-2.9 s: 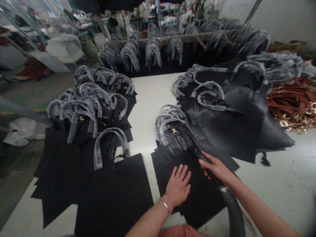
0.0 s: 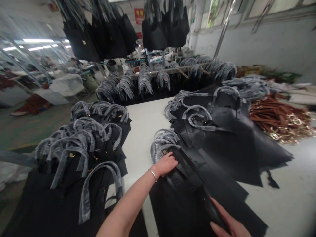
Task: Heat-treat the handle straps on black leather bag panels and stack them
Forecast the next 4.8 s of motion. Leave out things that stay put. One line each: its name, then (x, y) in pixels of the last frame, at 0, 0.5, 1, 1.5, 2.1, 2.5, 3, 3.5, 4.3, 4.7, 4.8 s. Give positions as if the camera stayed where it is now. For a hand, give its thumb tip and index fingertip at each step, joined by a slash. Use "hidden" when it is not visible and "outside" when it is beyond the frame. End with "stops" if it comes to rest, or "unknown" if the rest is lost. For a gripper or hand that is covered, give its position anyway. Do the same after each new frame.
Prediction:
black heat blower nozzle with hose: (212, 209) (211, 224) (214, 224) outside (220, 216) (184, 236) outside stops
pink thread snips: hidden hidden hidden hidden hidden outside outside (303, 211) (237, 228) (232, 221) (240, 208)
black leather bag panel with handle: (183, 207) (200, 232) outside outside (210, 234) (228, 234) (255, 234) (256, 235) (256, 233) (256, 229) (257, 232)
left hand: (175, 166)/(175, 168) (184, 201)/(183, 196) (187, 205)/(186, 198) (190, 208)/(188, 199) (189, 205)/(191, 204) unknown
right hand: (213, 220)/(209, 198) (210, 231)/(202, 205) (210, 226)/(201, 204) (210, 226)/(201, 203) (209, 213)/(206, 191) outside/(188, 235) outside (286, 207)/(271, 208) (223, 225)/(219, 232) (221, 215)/(221, 227) (228, 207)/(228, 219)

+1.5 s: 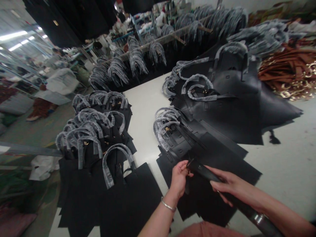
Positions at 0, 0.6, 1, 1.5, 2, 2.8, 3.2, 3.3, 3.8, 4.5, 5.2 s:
black heat blower nozzle with hose: (217, 182) (216, 169) (185, 185) (206, 209) (206, 209) (206, 209) (206, 209) (206, 209) (206, 209) (206, 209) (230, 192)
pink thread snips: hidden hidden outside outside (297, 156) (226, 174) (222, 170) (230, 160) (300, 163) outside outside
black leather bag panel with handle: (200, 184) (204, 181) (215, 179) (231, 176) (235, 176) (237, 176) (238, 174) (239, 176) (231, 176) stops
right hand: (207, 176)/(200, 162) (206, 168)/(205, 153) (191, 210)/(189, 184) outside (281, 156)/(267, 159) (219, 175)/(216, 180) (218, 168)/(218, 177) (224, 162)/(224, 171) (296, 166)/(299, 163) unknown

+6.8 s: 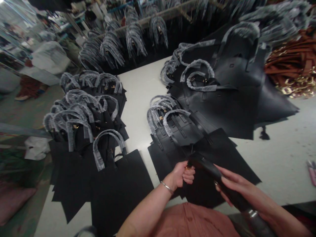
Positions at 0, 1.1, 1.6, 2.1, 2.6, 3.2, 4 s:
black heat blower nozzle with hose: (220, 179) (221, 178) (245, 179) (246, 176) (253, 167) (258, 185) (232, 159)
black leather bag panel with handle: (212, 168) (213, 169) (203, 172) (203, 174) (207, 173) (202, 168) (201, 171)
left hand: (192, 163)/(187, 169) (192, 161)/(190, 171) (200, 146)/(196, 138) (200, 146)/(198, 139) (207, 141)/(210, 140) (214, 145)/(211, 147) (204, 136)/(206, 134)
right hand: (221, 177)/(211, 165) (222, 177)/(213, 165) (247, 179)/(240, 167) (241, 169)/(237, 159) (246, 161)/(243, 151) (258, 180)/(253, 173) (229, 154)/(224, 149)

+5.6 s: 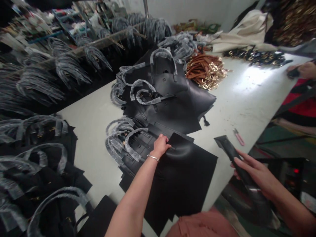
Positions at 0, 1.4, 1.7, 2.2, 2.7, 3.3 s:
black heat blower nozzle with hose: hidden (202, 167) (189, 160) (183, 158) (176, 168) (174, 173)
black leather bag panel with handle: (183, 174) (177, 183) (172, 184) stops
left hand: (170, 146)/(168, 143) (170, 179)/(168, 170) (176, 182)/(172, 170) (177, 182)/(172, 170) (175, 184)/(174, 174) (180, 191)/(180, 182)

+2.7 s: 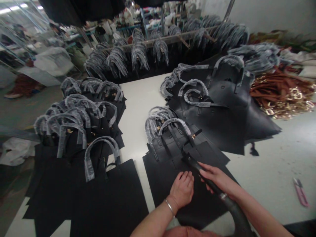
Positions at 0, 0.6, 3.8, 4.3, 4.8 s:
black heat blower nozzle with hose: (203, 174) (202, 176) hidden (187, 203) (180, 187)
black leather bag panel with handle: hidden hidden (178, 197) (174, 205) (176, 200)
left hand: (194, 188)/(195, 178) (196, 197)/(198, 190) (162, 166)/(160, 166) (169, 164)/(167, 168) (168, 163)/(167, 167)

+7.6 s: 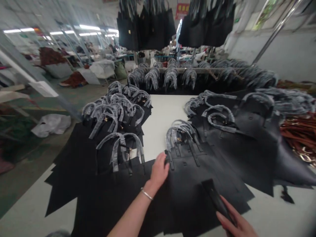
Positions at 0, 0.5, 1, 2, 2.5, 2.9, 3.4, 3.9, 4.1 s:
black heat blower nozzle with hose: hidden (228, 202) (211, 195) (202, 202) (210, 197) (187, 187) (198, 178) (239, 226) (242, 229)
black leather bag panel with handle: (195, 191) (204, 202) (203, 206) (205, 206) (205, 206) (205, 206) (205, 206) (202, 200) (203, 200)
left hand: (164, 163)/(165, 154) (211, 209)/(209, 191) (219, 225)/(218, 208) (223, 228)/(222, 207) (220, 225)/(220, 211) (219, 226)/(220, 217) (217, 219)/(223, 210) (201, 157)/(201, 159) (199, 157)/(199, 160)

